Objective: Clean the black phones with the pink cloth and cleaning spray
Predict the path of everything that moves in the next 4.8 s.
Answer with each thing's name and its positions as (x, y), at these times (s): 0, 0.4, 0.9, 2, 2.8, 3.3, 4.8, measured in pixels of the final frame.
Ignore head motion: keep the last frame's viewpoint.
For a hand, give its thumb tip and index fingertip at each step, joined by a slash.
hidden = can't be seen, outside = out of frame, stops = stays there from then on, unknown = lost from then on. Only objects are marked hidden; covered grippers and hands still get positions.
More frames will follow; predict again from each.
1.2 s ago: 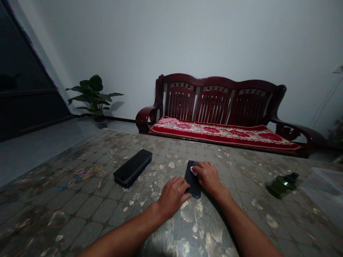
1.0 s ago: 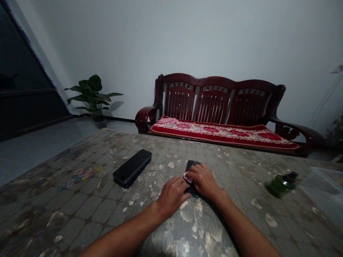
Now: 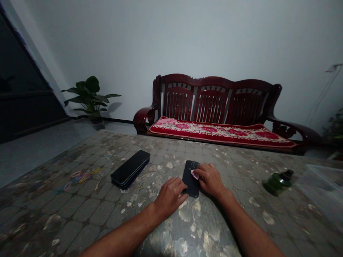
small pink cloth: (195, 174) (195, 177) (200, 179) (197, 179) (198, 177) (197, 174) (196, 168)
left hand: (185, 194)/(187, 192) (180, 189)/(184, 186) (180, 173)/(199, 171) (176, 178)/(181, 167) (184, 183)/(183, 169) (177, 184)/(180, 181) (175, 180)/(180, 180)
right hand: (199, 177)/(193, 177) (199, 179)/(194, 179) (201, 177)/(199, 180) (200, 178)/(197, 179) (203, 178)/(198, 178) (201, 176)/(197, 176) (198, 170)/(196, 170)

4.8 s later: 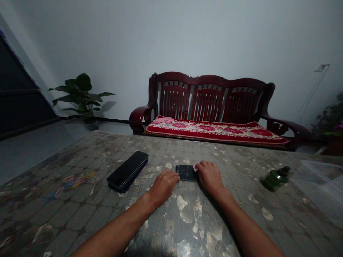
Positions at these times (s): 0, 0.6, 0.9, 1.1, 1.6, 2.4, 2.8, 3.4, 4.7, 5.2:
small pink cloth: (195, 168) (195, 168) (195, 169) (196, 168) (193, 169) (180, 167) (179, 169) (180, 175) (198, 176) (200, 174)
right hand: (198, 170)/(195, 170) (199, 171)/(196, 171) (196, 170)/(196, 171) (197, 170)/(196, 170) (196, 171)/(192, 170) (181, 170)/(179, 170) (180, 173)/(178, 174) (183, 176)/(180, 178) (202, 179)/(196, 179) (205, 177)/(199, 177)

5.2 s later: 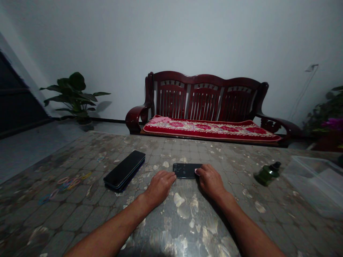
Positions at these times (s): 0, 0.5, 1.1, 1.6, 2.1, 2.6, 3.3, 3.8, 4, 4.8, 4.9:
small pink cloth: (197, 172) (194, 168) (186, 170) (189, 173) (182, 176) (195, 173) (202, 168) (203, 167) (205, 165) (209, 160) (206, 161)
left hand: (168, 182)/(176, 178) (168, 181)/(177, 178) (169, 182)/(177, 178) (169, 181)/(177, 178) (170, 181)/(177, 178) (169, 181)/(177, 178) (177, 181)/(185, 169) (177, 178)/(188, 172) (177, 177)/(188, 172) (180, 167)/(181, 169) (180, 168)/(180, 169)
right hand: (201, 174)/(196, 174) (199, 170)/(194, 170) (190, 171)/(186, 171) (194, 175)/(188, 176) (187, 179)/(182, 180) (199, 176)/(194, 177) (206, 170)/(199, 168) (204, 169)/(199, 167) (204, 168)/(200, 166) (211, 163)/(205, 158) (210, 164)/(202, 159)

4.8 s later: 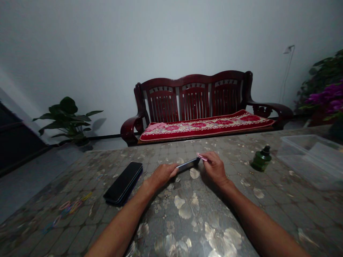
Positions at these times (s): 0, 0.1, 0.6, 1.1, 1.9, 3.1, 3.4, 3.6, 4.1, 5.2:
black phone: (186, 166) (185, 165) (184, 167) (185, 166) (189, 167) (175, 170) stops
small pink cloth: (202, 158) (200, 159) (188, 162) (183, 166) (201, 159) (185, 162) (183, 163) (184, 162) (181, 166) (182, 163)
left hand: (177, 170)/(178, 171) (176, 171)/(178, 171) (177, 174)/(179, 172) (178, 174)/(180, 174) (181, 174)/(183, 174) (179, 177)/(182, 161) stops
right hand: (205, 159)/(198, 156) (204, 161)/(196, 157) (191, 166)/(186, 164) (185, 170)/(182, 168) (201, 161)/(197, 159) (195, 165)/(183, 163) (194, 169)/(182, 167) (194, 168)/(183, 167) (192, 171)/(181, 169) (192, 170)/(180, 168)

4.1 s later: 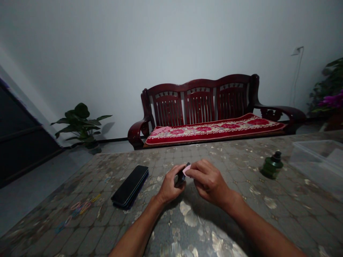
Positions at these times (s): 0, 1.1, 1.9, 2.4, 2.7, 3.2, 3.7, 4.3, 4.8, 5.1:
black phone: (181, 176) (180, 177) (181, 177) (180, 176) (179, 176) (182, 185) (183, 188) (187, 188) stops
small pink cloth: (186, 171) (187, 167) (189, 167) (185, 172) (195, 163) (190, 165) (191, 177) (192, 179) (191, 182) (190, 184)
left hand: (184, 183)/(188, 166) (184, 183)/(188, 166) (183, 183)/(188, 167) (184, 183)/(188, 166) (185, 175)/(188, 171) (178, 166)/(185, 170) (183, 169)/(183, 171) (183, 172)/(183, 169) (181, 178)/(183, 172) (182, 182)/(183, 176)
right hand: (198, 176)/(187, 174) (198, 176)/(186, 173) (198, 176)/(185, 172) (195, 178)/(184, 176) (202, 165)/(192, 163) (199, 168)/(188, 166) (197, 178)/(190, 181) (197, 180)/(191, 182) (195, 183)/(192, 187) (195, 185)/(192, 188)

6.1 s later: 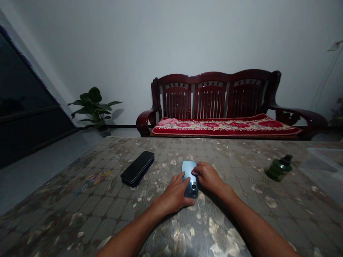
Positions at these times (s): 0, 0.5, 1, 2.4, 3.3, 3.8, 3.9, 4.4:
black phone: (190, 179) (194, 179) (198, 182) (194, 176) stops
left hand: (193, 203)/(193, 182) (192, 200)/(200, 190) (190, 185)/(198, 169) (180, 184)/(184, 181) stops
right hand: (198, 173)/(194, 176) (199, 173)/(193, 176) (201, 172)/(196, 175) (198, 171)/(195, 173) (190, 171)/(189, 171) (191, 171)/(189, 171) (191, 172)/(189, 172) (191, 175)/(189, 176)

